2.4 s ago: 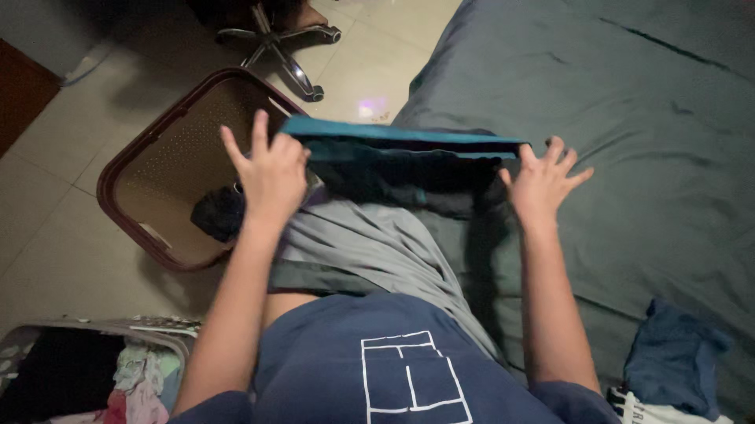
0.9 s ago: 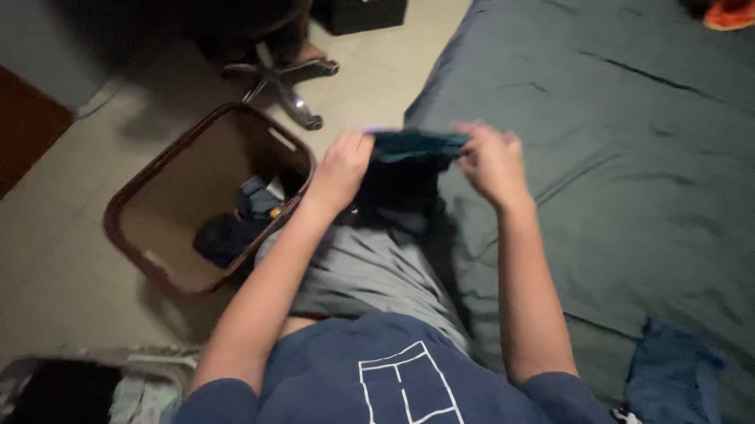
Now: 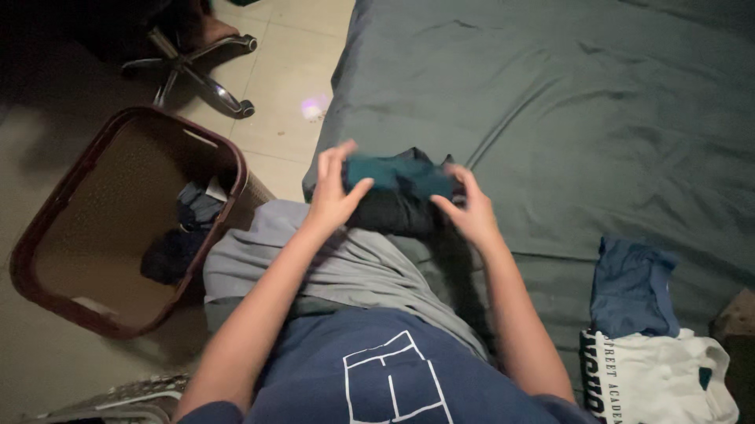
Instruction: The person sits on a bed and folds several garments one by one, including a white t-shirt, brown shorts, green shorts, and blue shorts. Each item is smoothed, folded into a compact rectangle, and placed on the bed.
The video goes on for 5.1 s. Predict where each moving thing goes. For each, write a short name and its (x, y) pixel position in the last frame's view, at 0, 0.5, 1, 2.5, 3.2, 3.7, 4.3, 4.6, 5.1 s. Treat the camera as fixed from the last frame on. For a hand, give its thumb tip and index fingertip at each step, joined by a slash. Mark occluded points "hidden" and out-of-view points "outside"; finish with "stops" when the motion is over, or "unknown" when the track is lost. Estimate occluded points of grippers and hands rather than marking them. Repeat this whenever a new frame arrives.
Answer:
dark boxer briefs with teal waistband: (399, 194) (582, 189) outside hidden hidden hidden hidden (705, 288) (705, 288)
navy blue shorts: (171, 256) hidden hidden (161, 212) (234, 205) (244, 225) (256, 169) (389, 158) (404, 190)
left hand: (364, 184)/(350, 159) (500, 145)/(484, 129) (655, 228)/(667, 200) (185, 218)/(186, 218) (238, 251)/(227, 256) (285, 273)/(273, 246) (258, 206)/(238, 171) (347, 145)/(350, 133) (426, 201)/(425, 218)
right hand: (437, 201)/(450, 172) (543, 193)/(561, 194) (656, 269)/(708, 272) (229, 199)/(223, 189) (286, 275)/(259, 245) (279, 220)/(248, 221) (377, 123)/(369, 108) (447, 166)/(442, 181) (438, 178)/(421, 177)

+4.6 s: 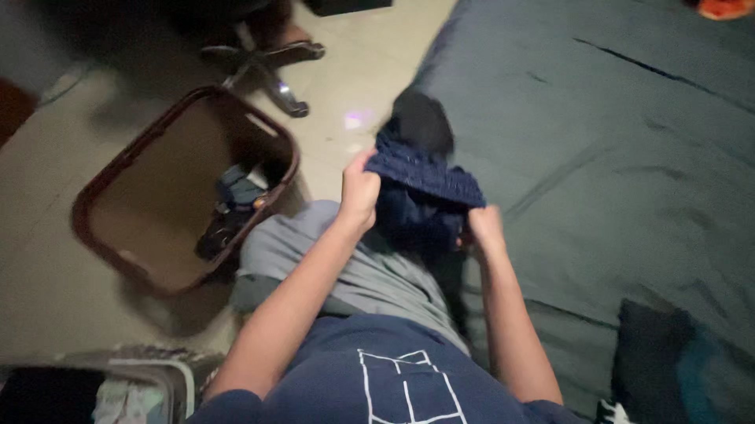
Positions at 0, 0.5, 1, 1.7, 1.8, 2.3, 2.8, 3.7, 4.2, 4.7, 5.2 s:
navy blue shorts: (419, 188) (413, 219) (438, 248) (433, 224) (414, 209) (422, 197) (442, 183) (445, 202) (349, 187) (329, 203) (326, 200)
left hand: (382, 164)/(387, 152) (445, 234)/(439, 250) (501, 298)/(490, 303) (430, 189)/(445, 203) (381, 149)/(396, 152) (421, 218)/(418, 199) (411, 201)/(394, 171) (384, 199)/(413, 193) (282, 160)/(265, 147) (262, 200)/(274, 193) (269, 190)/(246, 190)
right hand: (472, 204)/(465, 217) (461, 214)/(445, 208) (429, 243)/(408, 241) (407, 203)/(393, 198) (441, 204)/(427, 198) (451, 205)/(460, 177) (455, 209)/(473, 192) (398, 241)/(424, 222) (406, 212)/(402, 203) (398, 166)/(392, 161) (389, 163)/(410, 165)

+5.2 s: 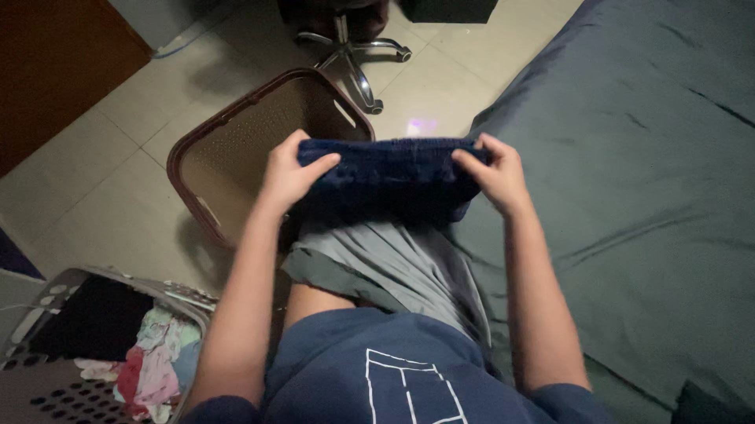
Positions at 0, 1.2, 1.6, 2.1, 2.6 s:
navy blue shorts: (387, 179) (414, 203) (593, 142) (509, 243) (527, 221)
left hand: (338, 159)/(317, 156) (383, 205)/(391, 187) (532, 128)/(561, 112) (425, 291)/(447, 285) (504, 213)/(480, 167)
right hand: (453, 155)/(473, 160) (441, 218)/(441, 181) (634, 160)/(662, 153) (485, 329)/(484, 300) (564, 233)/(616, 240)

